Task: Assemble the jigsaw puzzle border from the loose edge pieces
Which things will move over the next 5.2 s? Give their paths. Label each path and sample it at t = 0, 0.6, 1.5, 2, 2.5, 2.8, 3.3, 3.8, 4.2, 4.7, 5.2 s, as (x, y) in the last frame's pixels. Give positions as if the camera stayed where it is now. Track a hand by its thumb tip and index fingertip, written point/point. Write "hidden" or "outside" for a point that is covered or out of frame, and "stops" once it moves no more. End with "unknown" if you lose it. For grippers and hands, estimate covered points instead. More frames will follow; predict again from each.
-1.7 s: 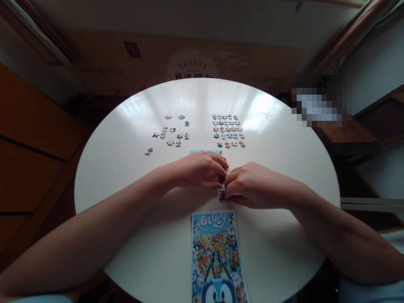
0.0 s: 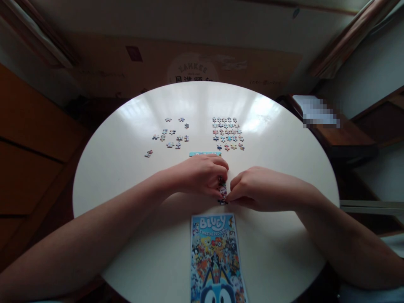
L-shaped assembled puzzle border: (222, 187) (222, 187) (222, 186) (219, 171) stops
left hand: (224, 198)/(224, 187) (222, 198)/(224, 186) (222, 199)/(227, 185) (222, 190)/(227, 182) (215, 158)/(214, 158) (206, 152)/(205, 154) (192, 143)/(191, 146) (185, 150)/(188, 152) (184, 151)/(187, 158) (184, 153)/(187, 158) (183, 151)/(188, 155)
right hand: (234, 201)/(237, 210) (235, 203)/(234, 211) (242, 190)/(237, 198) (248, 201)/(244, 205) (246, 201)/(254, 204) (237, 197)/(254, 202) (227, 190)/(242, 195) (224, 174)/(217, 172) (225, 168)/(214, 162) (221, 162)/(212, 157) (222, 162)/(212, 158)

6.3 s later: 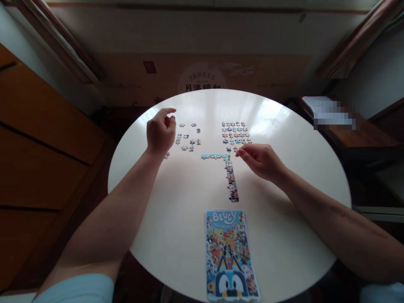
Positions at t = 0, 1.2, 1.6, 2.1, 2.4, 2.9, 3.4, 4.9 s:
left hand: (172, 118)/(176, 112) (180, 129)/(182, 132) (184, 139)/(189, 140) (175, 132)/(182, 130) (173, 133)/(182, 131) (173, 132)/(183, 130) (169, 128)/(180, 127) (149, 121)/(156, 120)
right hand: (239, 152)/(236, 158) (242, 156)/(248, 176) (242, 153)/(245, 173) (242, 153)/(245, 173) (244, 151)/(245, 172) (246, 150)/(247, 169) (252, 145)/(250, 165) (247, 153)/(247, 173)

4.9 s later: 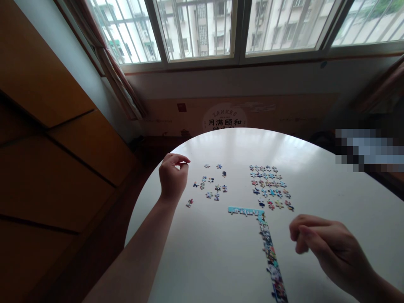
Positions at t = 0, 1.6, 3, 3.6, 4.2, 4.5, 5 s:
left hand: (182, 165)/(189, 164) (183, 167)/(193, 165) (189, 175)/(193, 175) (194, 183)/(193, 186) (208, 191)/(210, 194) stops
right hand: (303, 227)/(306, 258) (290, 291)/outside (285, 282)/outside (287, 279)/outside (287, 276)/outside (285, 271)/(301, 298) (290, 258)/(308, 281)

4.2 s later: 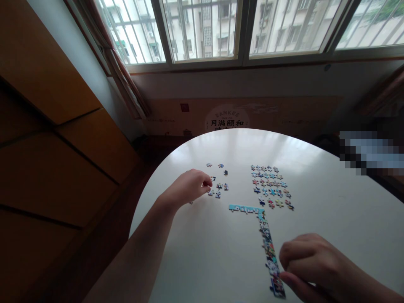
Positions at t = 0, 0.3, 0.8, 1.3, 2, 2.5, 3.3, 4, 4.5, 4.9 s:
left hand: (209, 188)/(211, 191) (210, 189)/(213, 191) (211, 189)/(213, 190) (210, 183)/(210, 186) (211, 183)/(213, 187) (207, 178)/(210, 181) (209, 192)/(211, 192) (201, 188)/(211, 183) (200, 183)/(205, 184) (190, 172)/(194, 172)
right hand: (284, 268)/(295, 297) (282, 265)/(298, 290) (287, 253)/(305, 275) (285, 242)/(297, 263) (283, 239)/(295, 261) (282, 241)/(295, 265) (281, 239)/(294, 264) (281, 239)/(295, 264) (281, 241)/(295, 266) (282, 243)/(297, 269)

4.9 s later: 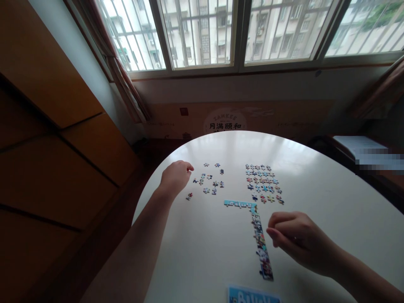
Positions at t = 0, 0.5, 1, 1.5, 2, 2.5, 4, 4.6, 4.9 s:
small greenish jigsaw edge piece: (201, 182) (201, 182) (200, 182) (196, 182) (205, 182) (205, 185) (225, 196) (229, 207) (229, 207)
left hand: (189, 171)/(193, 172) (196, 181)/(199, 179) (199, 183)/(201, 181) (196, 182)/(196, 184) (203, 184)/(207, 186) (204, 184)/(206, 187) (223, 197)/(225, 200) (225, 192)/(227, 193) (225, 196)/(230, 198)
right hand: (269, 230)/(283, 254) (268, 230)/(284, 255) (268, 230)/(283, 253) (268, 230)/(283, 253) (268, 230)/(282, 253) (268, 230)/(282, 252) (267, 230)/(280, 253) (262, 225)/(254, 221) (252, 224)/(245, 223)

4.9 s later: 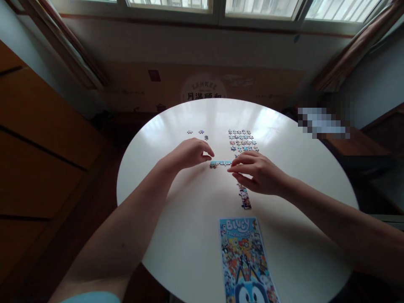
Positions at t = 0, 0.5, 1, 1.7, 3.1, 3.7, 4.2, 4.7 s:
small greenish jigsaw edge piece: (213, 167) (213, 167) (213, 167) (213, 166) (180, 153) stops
left hand: (209, 158)/(213, 159) (210, 162)/(211, 163) (209, 171)/(210, 167) (209, 168)/(211, 168) (172, 152)/(176, 152) (161, 136)/(169, 138) (168, 141)/(174, 140) (169, 139)/(175, 141)
right hand: (235, 173)/(228, 175) (228, 160)/(223, 162) (228, 159)/(224, 162) (224, 165)/(219, 167) (227, 165)/(220, 167) (230, 163)/(223, 165) stops

